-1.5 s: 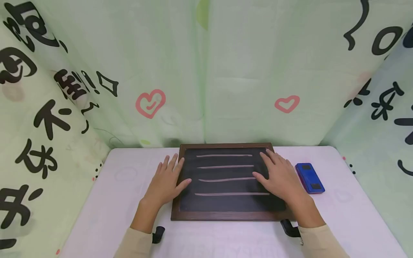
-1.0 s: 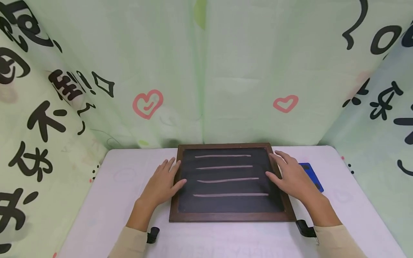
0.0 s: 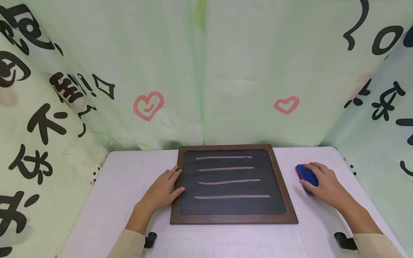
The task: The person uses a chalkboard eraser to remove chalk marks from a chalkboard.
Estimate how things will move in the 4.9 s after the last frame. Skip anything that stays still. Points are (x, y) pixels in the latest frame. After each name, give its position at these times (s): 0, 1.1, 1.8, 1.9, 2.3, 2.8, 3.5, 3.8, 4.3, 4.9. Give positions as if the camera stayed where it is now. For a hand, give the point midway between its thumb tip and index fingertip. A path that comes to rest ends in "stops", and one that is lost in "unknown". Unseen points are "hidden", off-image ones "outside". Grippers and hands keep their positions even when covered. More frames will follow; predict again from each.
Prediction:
blue chalkboard eraser: (310, 179) (309, 179) (309, 179) (309, 178) (307, 171) (297, 160) (282, 154) (275, 155) (268, 155) (261, 154)
right hand: (305, 173) (313, 176) (314, 178) (314, 177) (312, 171) (303, 161) (286, 154) (279, 153) (274, 153) (266, 153)

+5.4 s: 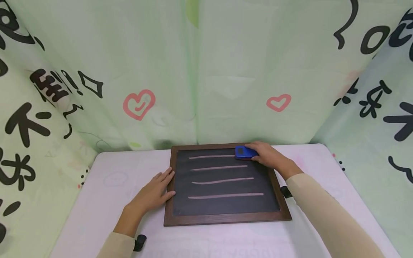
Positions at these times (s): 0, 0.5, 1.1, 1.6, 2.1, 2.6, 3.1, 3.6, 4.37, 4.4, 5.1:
blue chalkboard eraser: (248, 153) (244, 152) (233, 153) (222, 153) (210, 154) (195, 155) (187, 155) (197, 155) (227, 155) (229, 154) (248, 152)
right hand: (252, 151) (249, 151) (239, 152) (227, 152) (215, 153) (201, 155) (194, 156) (203, 154) (233, 153) (235, 152) (254, 151)

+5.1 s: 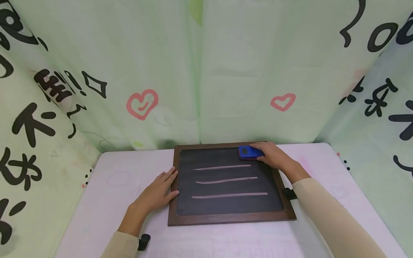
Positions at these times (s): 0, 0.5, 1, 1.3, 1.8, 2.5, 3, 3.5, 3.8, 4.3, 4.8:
blue chalkboard eraser: (252, 152) (247, 152) (229, 154) (216, 154) (196, 155) (191, 156) (192, 159) (203, 157) (213, 155) (232, 153) (248, 155)
right hand: (258, 151) (253, 151) (236, 152) (223, 153) (204, 154) (198, 154) (200, 157) (211, 156) (220, 155) (239, 153) (255, 154)

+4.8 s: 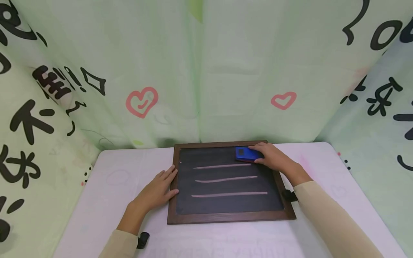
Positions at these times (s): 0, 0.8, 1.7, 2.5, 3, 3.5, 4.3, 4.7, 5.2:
blue chalkboard eraser: (248, 154) (253, 158) (250, 164) (230, 164) (217, 163) (199, 164) (191, 163) (192, 168) (208, 167)
right hand: (256, 153) (260, 158) (256, 163) (236, 163) (223, 163) (206, 163) (198, 162) (201, 166) (216, 165)

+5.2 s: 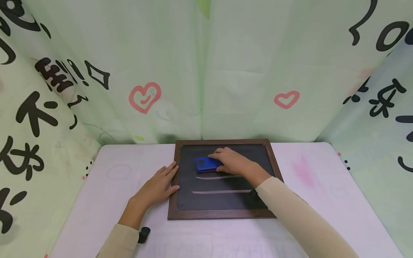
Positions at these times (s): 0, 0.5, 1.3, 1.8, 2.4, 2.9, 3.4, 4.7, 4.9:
blue chalkboard eraser: (209, 164) (228, 164) (257, 164) (254, 164) (237, 162) (219, 162) (201, 160) (195, 165) (198, 166)
right hand: (217, 162) (235, 163) (264, 163) (260, 163) (243, 161) (226, 161) (209, 160) (204, 164) (207, 164)

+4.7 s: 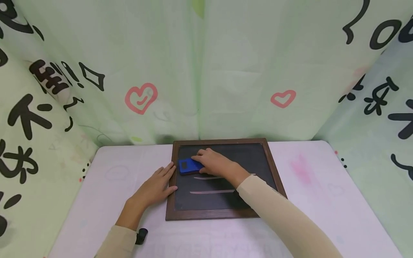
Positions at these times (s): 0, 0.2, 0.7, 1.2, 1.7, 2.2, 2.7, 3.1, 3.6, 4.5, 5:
blue chalkboard eraser: (192, 166) (196, 166) (210, 165) (230, 163) (248, 163) (254, 163) (255, 168) (254, 172) (251, 174) (228, 176) (209, 176)
right hand: (201, 164) (205, 165) (219, 163) (238, 163) (255, 163) (261, 162) (262, 167) (261, 172) (258, 173) (236, 175) (216, 175)

